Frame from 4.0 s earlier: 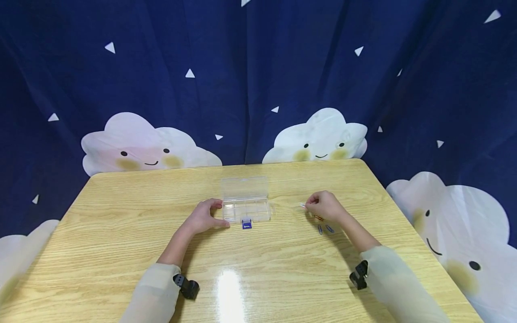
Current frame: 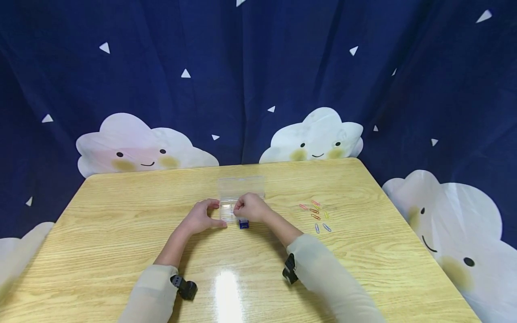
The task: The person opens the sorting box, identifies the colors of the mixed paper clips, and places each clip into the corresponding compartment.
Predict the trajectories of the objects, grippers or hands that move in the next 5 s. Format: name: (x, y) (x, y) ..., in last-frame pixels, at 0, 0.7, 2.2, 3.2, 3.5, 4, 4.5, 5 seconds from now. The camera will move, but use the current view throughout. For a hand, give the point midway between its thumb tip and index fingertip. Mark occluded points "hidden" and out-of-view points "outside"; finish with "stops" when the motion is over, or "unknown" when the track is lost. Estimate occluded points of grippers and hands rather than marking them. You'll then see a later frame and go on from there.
right hand: (238, 213) (234, 213) (272, 199) (312, 201) (322, 204) (329, 212) stops

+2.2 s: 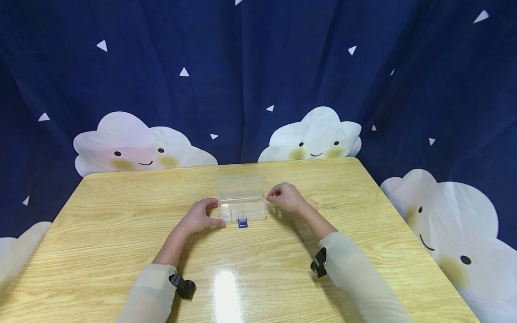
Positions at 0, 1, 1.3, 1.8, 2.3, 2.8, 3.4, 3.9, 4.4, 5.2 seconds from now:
yellow paper clip: (326, 215) (326, 215) (326, 215) (326, 215) (325, 215) (326, 215) (322, 210) (313, 208) (303, 207) (290, 206)
right hand: (270, 198) (311, 200) (320, 203) (328, 211) (328, 215) (328, 213) (325, 208) (317, 207) (308, 205) (294, 204)

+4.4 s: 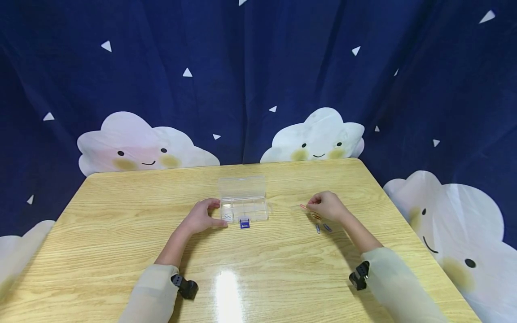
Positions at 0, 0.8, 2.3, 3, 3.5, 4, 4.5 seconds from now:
yellow paper clip: (305, 208) (292, 207) (263, 206) (253, 208) (245, 210) (240, 211) (238, 212)
right hand: (310, 206) (296, 204) (267, 205) (257, 207) (250, 209) (244, 209) (243, 209)

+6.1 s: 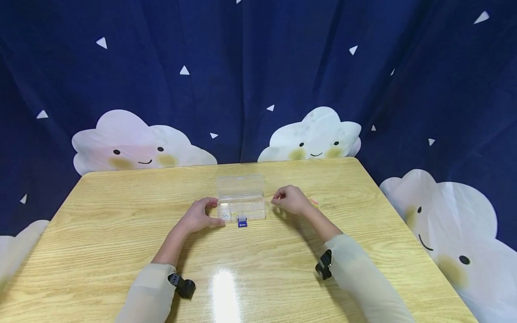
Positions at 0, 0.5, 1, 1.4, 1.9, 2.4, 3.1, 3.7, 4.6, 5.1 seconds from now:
yellow paper clip: (315, 208) (315, 208) (315, 208) (315, 208) (315, 208) (316, 207) (315, 207) (314, 205) (301, 204) (294, 205)
right hand: (275, 202) (289, 201) (303, 201) (314, 202) (321, 206) (319, 207) (319, 207) (319, 203) (305, 202) (298, 203)

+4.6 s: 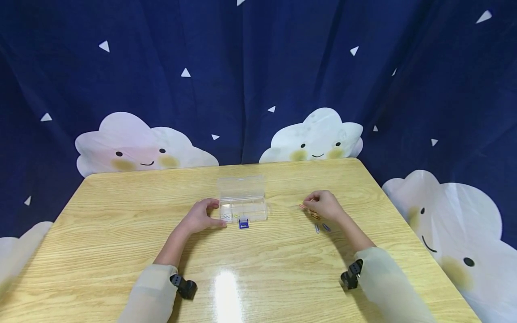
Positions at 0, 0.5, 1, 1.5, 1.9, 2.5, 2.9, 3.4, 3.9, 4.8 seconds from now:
yellow paper clip: (302, 205) (296, 206) (289, 206) (282, 206) (276, 206) (266, 206) (259, 207) (250, 209) (243, 210) (237, 212)
right hand: (306, 203) (299, 204) (292, 205) (286, 205) (280, 205) (270, 204) (262, 206) (254, 208) (247, 209) (240, 211)

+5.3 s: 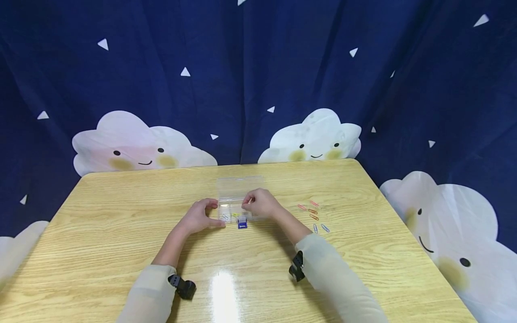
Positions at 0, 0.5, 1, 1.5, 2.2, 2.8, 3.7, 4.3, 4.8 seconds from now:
right hand: (246, 207) (257, 204) (269, 202) (278, 201) (300, 198) (317, 202) stops

